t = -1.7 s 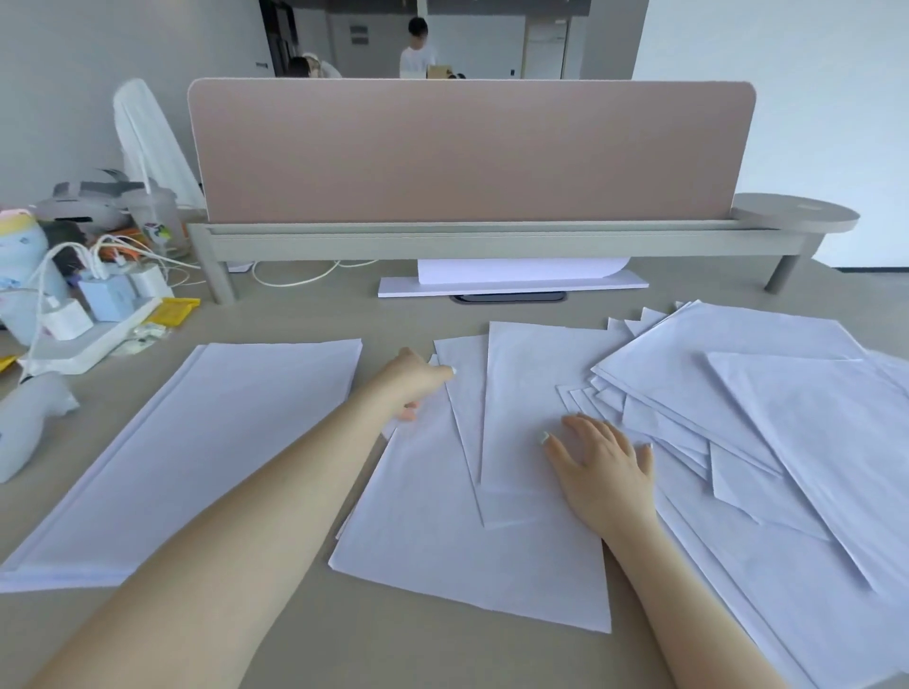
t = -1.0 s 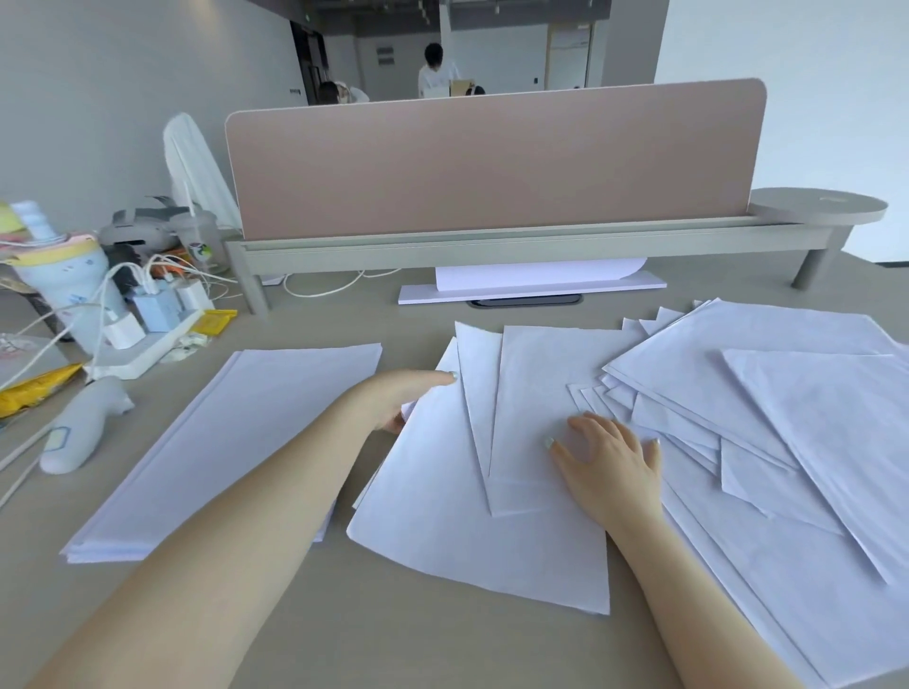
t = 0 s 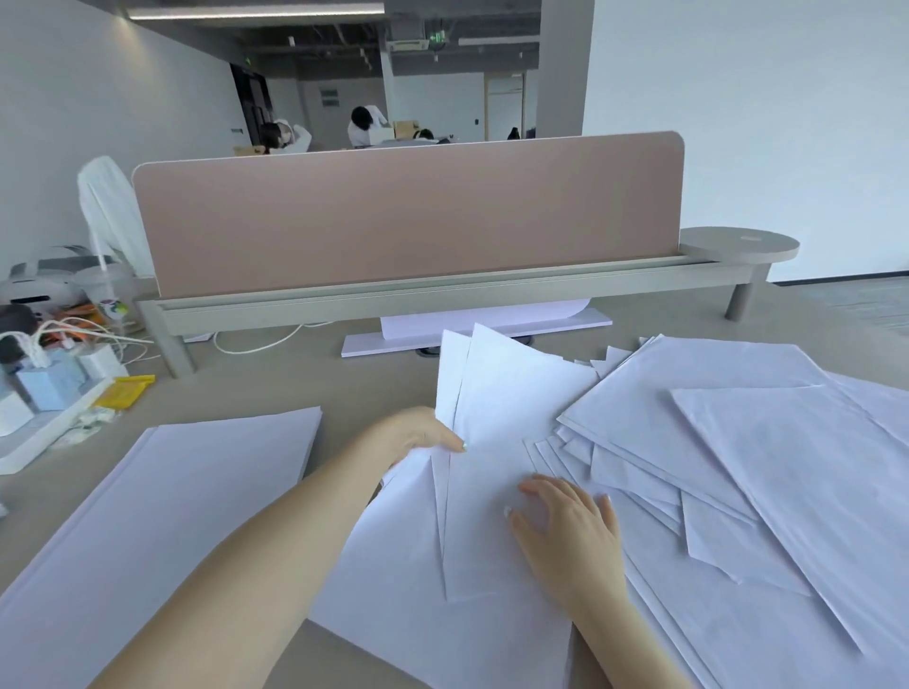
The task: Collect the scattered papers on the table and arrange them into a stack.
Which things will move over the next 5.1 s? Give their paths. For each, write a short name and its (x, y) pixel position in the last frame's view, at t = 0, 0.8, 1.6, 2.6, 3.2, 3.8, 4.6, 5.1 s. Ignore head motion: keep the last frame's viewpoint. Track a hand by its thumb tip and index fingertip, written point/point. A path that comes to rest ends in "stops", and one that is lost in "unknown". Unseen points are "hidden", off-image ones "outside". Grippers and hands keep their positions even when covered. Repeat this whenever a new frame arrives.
stack of white paper: (149, 519) (149, 519) (149, 519) (149, 519) (271, 532) (319, 529) stops
bunch of white paper sheets: (476, 511) (339, 209) (378, 368) (160, 547) (282, 524) hidden hidden hidden
bunch of white paper sheets: (717, 604) (717, 604) (717, 604) (717, 604) (717, 604) (717, 604) (683, 589) (669, 580)
left hand: (469, 449)/(450, 430) (259, 302)/(231, 281) (256, 378)/(239, 340) outside (156, 592)/(151, 531) (391, 583)/(404, 507) (609, 434)/(596, 453) (624, 467)/(607, 463)
right hand: (515, 495)/(520, 468) (549, 245)/(544, 234) (473, 369)/(458, 355) (256, 573)/(264, 514) (342, 571)/(369, 512) (550, 555)/(576, 496) (796, 541)/(814, 512) (801, 538)/(812, 510)

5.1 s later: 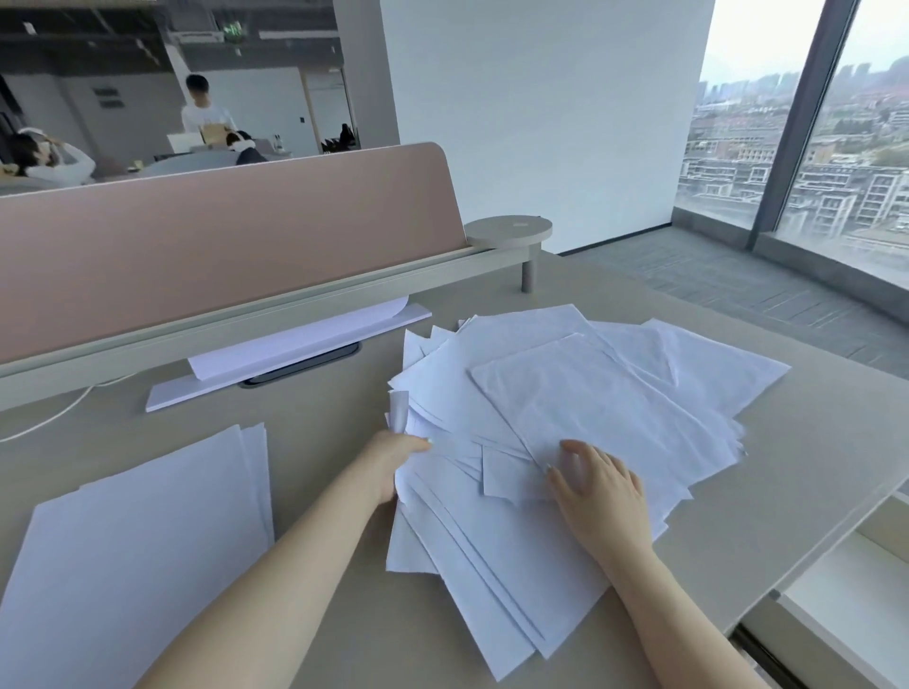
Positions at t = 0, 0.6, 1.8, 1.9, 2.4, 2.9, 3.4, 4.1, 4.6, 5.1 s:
bunch of white paper sheets: (490, 526) (313, 452) (496, 508) (495, 514) (487, 542) (460, 541) (145, 423) hidden hidden outside
left hand: (435, 445)/(426, 446) (234, 387)/(217, 384) (368, 506)/(380, 480) (359, 501)/(363, 481) (330, 484)/(306, 520) (337, 480)/(327, 506) outside unknown
right hand: (554, 462)/(563, 437) (534, 475)/(536, 457) (575, 459)/(574, 453) (583, 468)/(575, 458) (574, 496)/(552, 482) (508, 505)/(507, 489) (299, 356)/(285, 341) outside outside outside

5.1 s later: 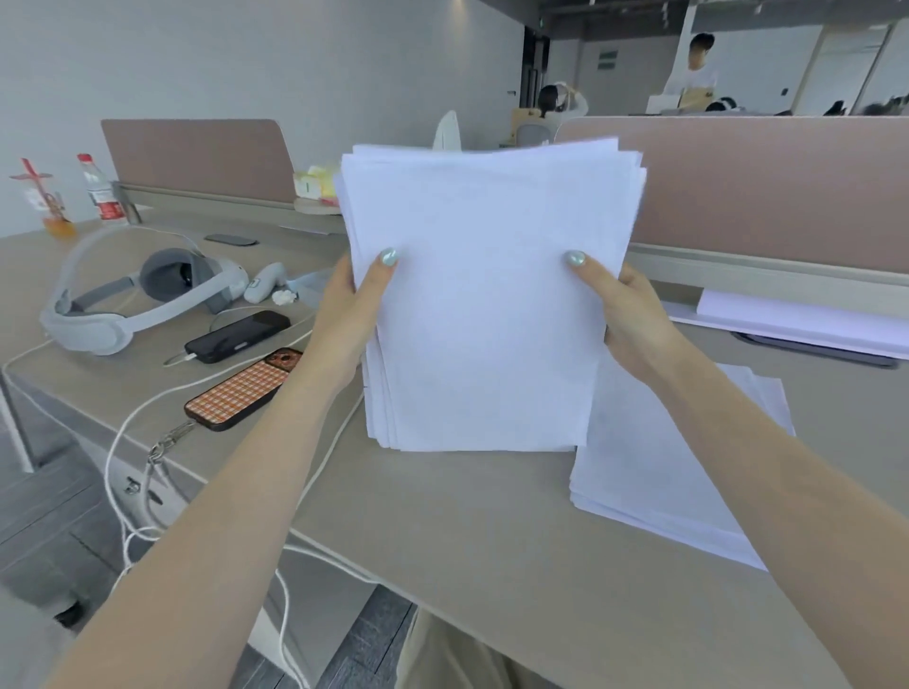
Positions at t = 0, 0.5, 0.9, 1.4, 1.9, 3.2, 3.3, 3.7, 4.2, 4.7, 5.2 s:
stack of white paper: (660, 462) (660, 462) (660, 462) (660, 462) (660, 462) (660, 462) (660, 462) (714, 459) outside stops
bunch of white paper sheets: (483, 298) (476, 323) (519, 294) (738, 382) (739, 444) (727, 428) (719, 447) (698, 449) hidden hidden hidden
left hand: (386, 248)/(386, 239) (387, 314)/(384, 294) (431, 354)/(438, 327) (635, 379)/(647, 362) (645, 446)/(643, 427) (645, 439)/(666, 435) (636, 448)/(649, 436) (616, 459)/(620, 435) outside outside outside
right hand: (568, 252)/(552, 254) (555, 315)/(536, 314) (590, 343)/(585, 340) outside/(903, 396) outside (828, 495)/(835, 498) (838, 496)/(823, 483) (827, 519)/(793, 479) outside outside outside

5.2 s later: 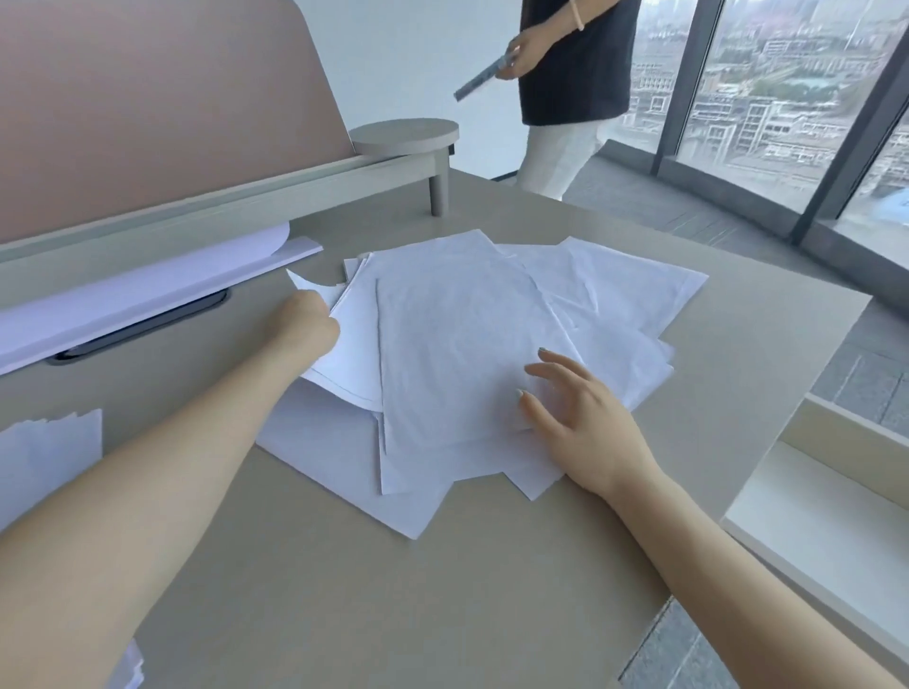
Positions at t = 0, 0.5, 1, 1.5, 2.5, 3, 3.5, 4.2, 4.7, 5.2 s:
bunch of white paper sheets: (447, 362) (481, 358) (469, 364) (382, 410) (364, 313) (300, 238) (293, 329) (53, 471) outside hidden
left hand: (315, 329)/(321, 328) (371, 323)/(375, 319) (407, 347)/(409, 342) (331, 362)/(339, 356) (248, 330)/(246, 296) (146, 302)/(138, 246) (82, 319)/(116, 275) outside outside outside
right hand: (519, 388)/(520, 360) (587, 330)/(615, 314) (579, 333)/(560, 338) (569, 345)/(570, 336) (587, 285)/(568, 308) (485, 148)/(490, 109) (459, 218)/(453, 189) (235, 426)/(209, 414) (56, 586)/(37, 587) (418, 363)/(432, 329)

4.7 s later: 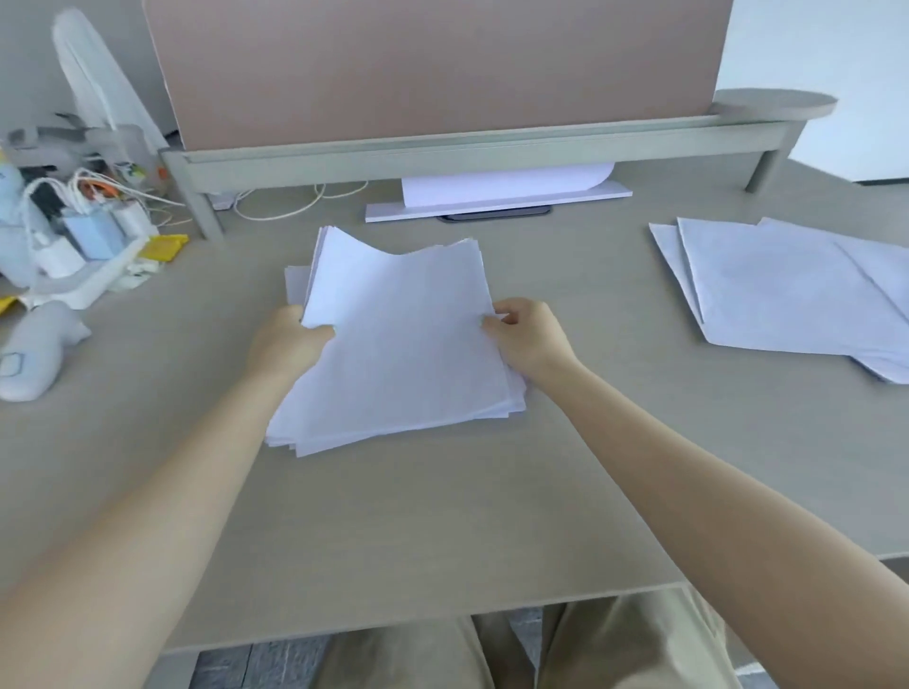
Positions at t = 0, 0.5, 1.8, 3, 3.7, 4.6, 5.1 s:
stack of white paper: (398, 369) (398, 369) (398, 369) (398, 369) (398, 369) (398, 369) (398, 348)
bunch of white paper sheets: (795, 291) (795, 291) (743, 390) outside (772, 167) (362, 322) hidden
left hand: (331, 327)/(322, 332) (462, 297)/(454, 260) (599, 323)/(601, 316) (770, 379)/(726, 320) (626, 153)/(604, 131) (294, 327)/(298, 319) (308, 302)/(310, 321)
right hand: (489, 320)/(475, 319) (738, 291)/(757, 270) (836, 385)/(830, 357) outside (810, 191)/(784, 186) (470, 318)/(467, 291) (476, 326)/(483, 300)

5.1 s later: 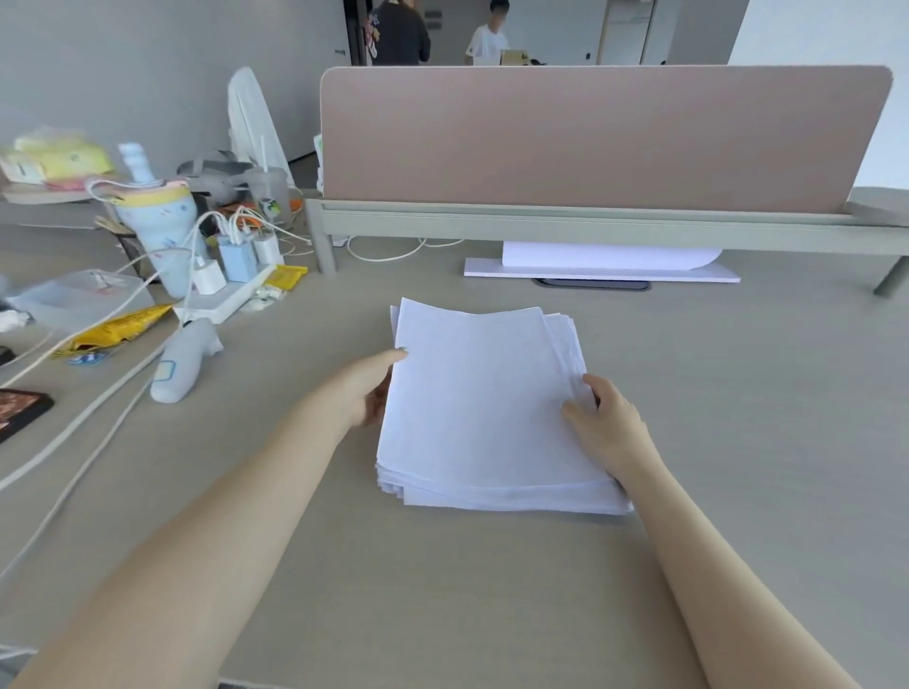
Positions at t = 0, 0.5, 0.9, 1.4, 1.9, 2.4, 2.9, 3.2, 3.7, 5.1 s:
stack of white paper: (490, 412) (517, 369) (586, 220) (588, 291) (601, 267) (589, 319) (588, 296) (586, 308) (586, 310) (567, 308)
left hand: (414, 354)/(413, 372) (453, 343)/(456, 321) (489, 220)/(463, 176) (478, 113)/(496, 111) (514, 334)/(504, 338) (496, 304)/(480, 288) (504, 245)/(502, 243) (509, 215)/(514, 196) (507, 208)/(515, 201) (507, 349)/(503, 345)
right hand: (571, 404)/(579, 376) (588, 351)/(585, 370) (700, 213)/(681, 215) (750, 170)/(719, 178) (639, 344)/(631, 348) (715, 319)/(660, 308) (699, 264)/(677, 261) (724, 229)/(683, 222) (688, 106)/(707, 4) (630, 356)/(608, 352)

